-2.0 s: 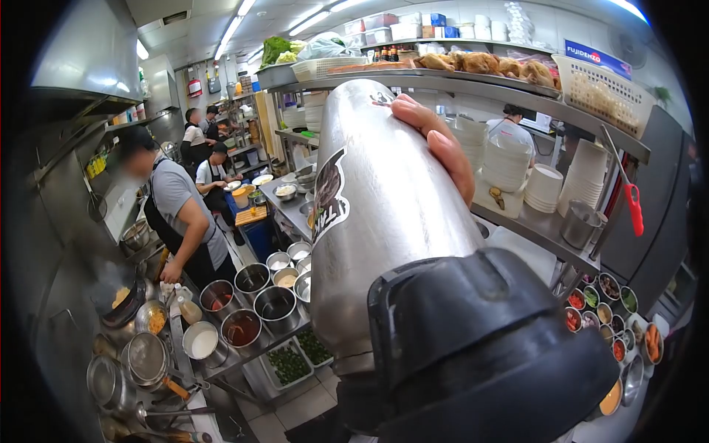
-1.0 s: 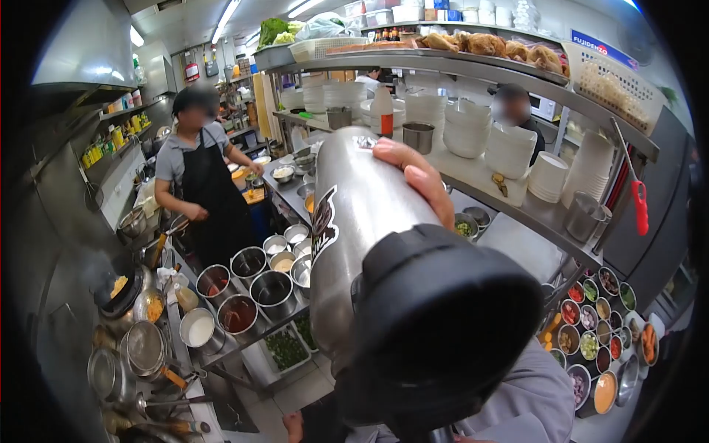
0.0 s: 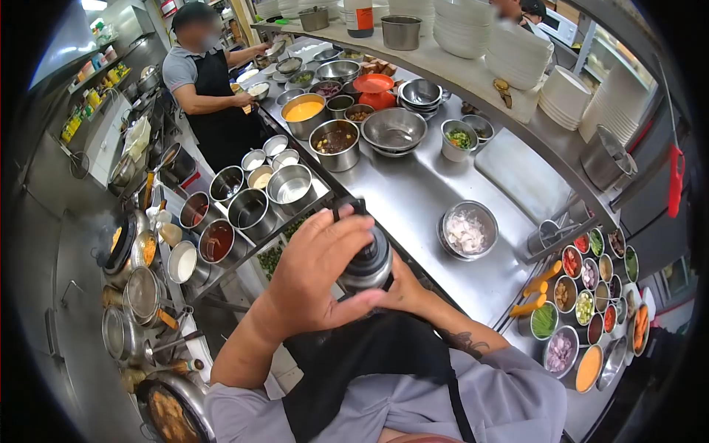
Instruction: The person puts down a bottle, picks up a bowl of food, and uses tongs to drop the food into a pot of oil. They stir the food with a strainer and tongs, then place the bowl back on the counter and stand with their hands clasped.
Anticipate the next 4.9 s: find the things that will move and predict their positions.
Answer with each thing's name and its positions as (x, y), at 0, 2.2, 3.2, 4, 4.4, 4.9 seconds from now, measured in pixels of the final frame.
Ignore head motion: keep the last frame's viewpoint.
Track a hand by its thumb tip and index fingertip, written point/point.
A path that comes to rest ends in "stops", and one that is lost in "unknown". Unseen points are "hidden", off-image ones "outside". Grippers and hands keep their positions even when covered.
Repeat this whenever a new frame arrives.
steel water bottle with black lid: (363, 257) (348, 214) hidden hidden hidden hidden
fine mesh strainer with metal handle: (141, 293) (141, 293) (141, 293) (141, 293) (141, 293) (103, 342)
left hand: (382, 297)/(367, 238) (373, 224)/(352, 210) (327, 400)/(328, 402) (354, 426)/(356, 424) (355, 408)/(363, 408) outside
right hand: (361, 299)/(368, 241) (440, 309)/(444, 297) (277, 329)/(267, 326) (183, 300)/(186, 297) (165, 302)/(168, 306) (152, 343)/(151, 347)

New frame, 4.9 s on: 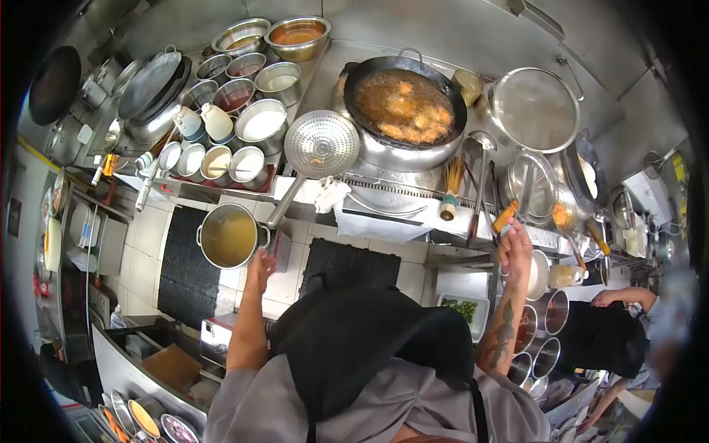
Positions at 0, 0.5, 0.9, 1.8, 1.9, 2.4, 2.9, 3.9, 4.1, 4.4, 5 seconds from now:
fine mesh strainer with metal handle: (534, 113) (458, 85) (483, 91) (448, 78) (454, 80) (462, 107) (473, 95) (440, 106) (454, 99) (445, 90) (457, 76)
perforated steel skimmer: (321, 145) (322, 140) (307, 81) (313, 79) (314, 78) (314, 127) (320, 147) stops
left hand: (260, 250)/(267, 251) (299, 194)/(299, 193) (303, 141)/(290, 129) (308, 136)/(296, 123) (308, 137)/(301, 125) (297, 186)/(296, 186) (289, 195)/(298, 201) (277, 304)/(276, 306) (275, 307)/(274, 306) (275, 316)/(272, 313) (274, 325)/(271, 321)
right hand: (513, 229)/(509, 219) (438, 227)/(437, 214) (465, 227)/(464, 213) (456, 219)/(453, 206) (461, 227)/(459, 211) (461, 200)/(460, 190) (477, 172)/(472, 165) (464, 182)/(458, 177) (471, 175)/(466, 169) (467, 169)/(462, 161) (474, 156)/(467, 152)

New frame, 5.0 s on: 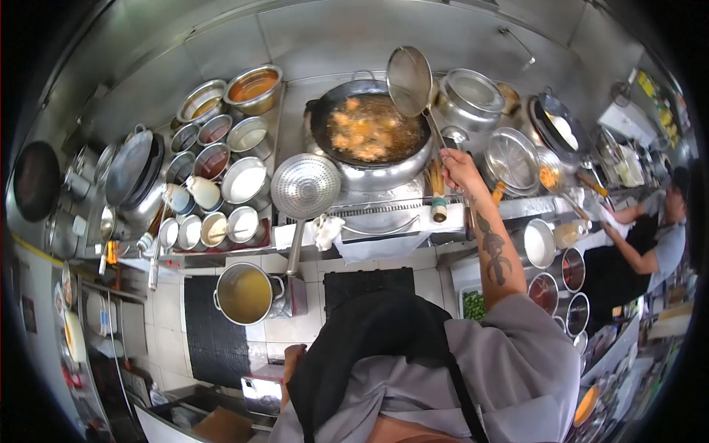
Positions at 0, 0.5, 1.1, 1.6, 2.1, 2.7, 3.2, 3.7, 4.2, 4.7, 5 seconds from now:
fine mesh strainer with metal handle: (410, 84) (480, 105) (559, 134) (524, 90) (428, 99) (384, 101) (390, 104) (441, 100) (516, 148) (518, 162) (518, 162)
wire spider strainer with orange handle: (512, 161) (512, 161) (512, 164) (476, 98) (331, 75) (352, 100) (356, 109) (367, 129) (365, 146) stops
left hand: (310, 364)/(306, 362) (445, 253)/(445, 239) (520, 191)/(520, 193) (468, 160)/(464, 155) (317, 132)/(314, 127) (315, 145)/(317, 143) (307, 154)/(309, 153) (329, 182)/(329, 166) (326, 206)/(330, 181) (335, 213)/(334, 184) (367, 244)/(365, 230)
right hand: (445, 157)/(438, 156) (505, 176)/(503, 172) (565, 205)/(563, 199) (535, 169)/(532, 163) (469, 165)/(462, 159) (426, 152)/(421, 152) (444, 162)/(438, 159) (470, 170)/(465, 164) (512, 199)/(509, 197) (497, 200)/(504, 190) (484, 211)/(491, 204)

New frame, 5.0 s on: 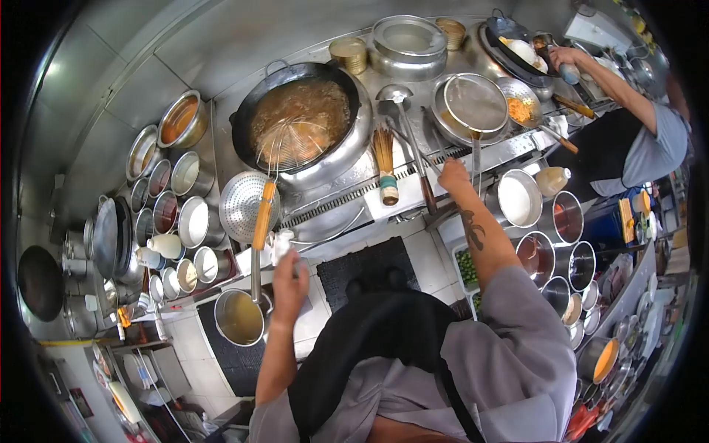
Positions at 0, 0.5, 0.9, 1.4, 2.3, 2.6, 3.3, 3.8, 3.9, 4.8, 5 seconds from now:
long metal tongs: (424, 144) (438, 142) (465, 149) (505, 229) outside outside outside outside outside (323, 245) (276, 225)
steel bowl of battered food: hidden hidden hidden outside outside outside outside outside (511, 415) (268, 187) (243, 181)
left hand: (303, 266)/(295, 253) (367, 287)/(365, 274) (404, 273)/(407, 261) (421, 237)/(413, 208) (442, 283)/(437, 283) (446, 442)/(449, 440) outside (498, 442)/(501, 441) (502, 413)/(506, 411) (258, 227)/(259, 219) (236, 223)/(237, 215)
right hand: (443, 177)/(450, 166) (450, 179)/(451, 184) (459, 218)/(460, 213) (495, 288)/(493, 278) outside outside outside outside outside (391, 322)/(386, 289) (337, 288)/(323, 253)

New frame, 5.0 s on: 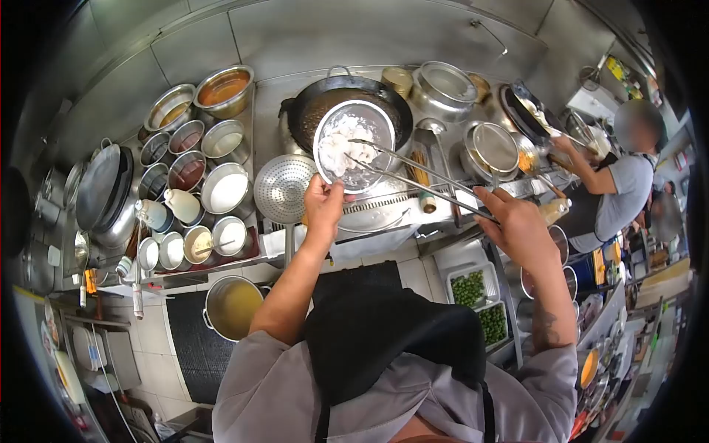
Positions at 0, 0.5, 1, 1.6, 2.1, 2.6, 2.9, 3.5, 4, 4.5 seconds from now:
long metal tongs: (419, 177) (430, 106) (439, 101) (412, 82) (396, 97) (401, 76) (390, 102) (374, 87) (381, 80) (371, 112)
steel bowl of battered food: (353, 145) (335, 129) (333, 131) (314, 123) (311, 109) (301, 126) (295, 136) (293, 126) (297, 126) (307, 123)
left hand: (339, 180)/(341, 172) (328, 154)/(326, 151) (336, 153)/(332, 149) (317, 151)/(315, 148) (312, 142)/(311, 143) (306, 149)/(303, 149) (301, 159)/(299, 160) (297, 156)/(296, 154) (304, 152)/(301, 155) (305, 156)/(304, 157)
right hand: (486, 221)/(482, 192) (484, 141)/(480, 121) (468, 117)/(464, 105) (468, 101)/(460, 79) (451, 112)/(442, 94) (451, 97)/(444, 81) (418, 112)/(418, 103) (435, 99)/(423, 78) (444, 97)/(432, 78) (439, 116)/(420, 91)

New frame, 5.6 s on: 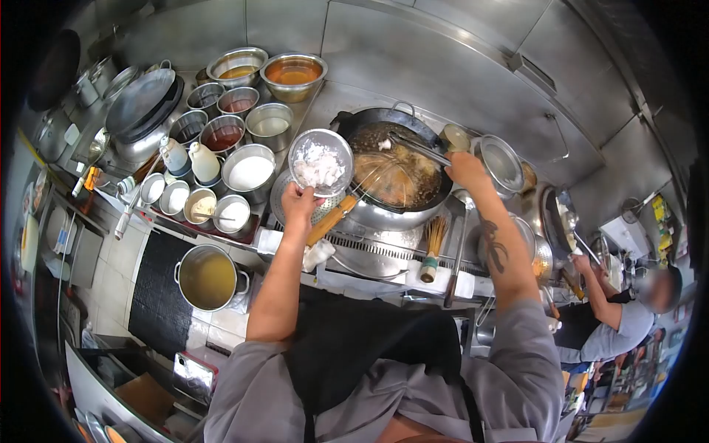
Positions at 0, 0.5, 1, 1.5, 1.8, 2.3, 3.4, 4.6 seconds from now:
long metal tongs: (421, 150) (415, 142) (399, 156) (390, 162) (385, 154) (411, 133) (378, 156) (408, 126)
steel bowl of battered food: (320, 163) (315, 147) (334, 144) (333, 149) (333, 149) (315, 162) (309, 140) (299, 161)
left hand: (312, 187)/(312, 183) (307, 177)/(302, 182) (320, 172)/(319, 173) (319, 177)/(318, 176) (322, 177)/(323, 170) (309, 183)/(308, 177) (303, 173)/(300, 181) (295, 187)/(292, 188)
right hand: (449, 169)/(448, 157) (477, 172)/(472, 138) (462, 188)/(454, 164) (451, 189)/(442, 164) (445, 182)/(439, 162) (464, 171)/(460, 149) (447, 184)/(438, 158) (429, 150)/(433, 142)

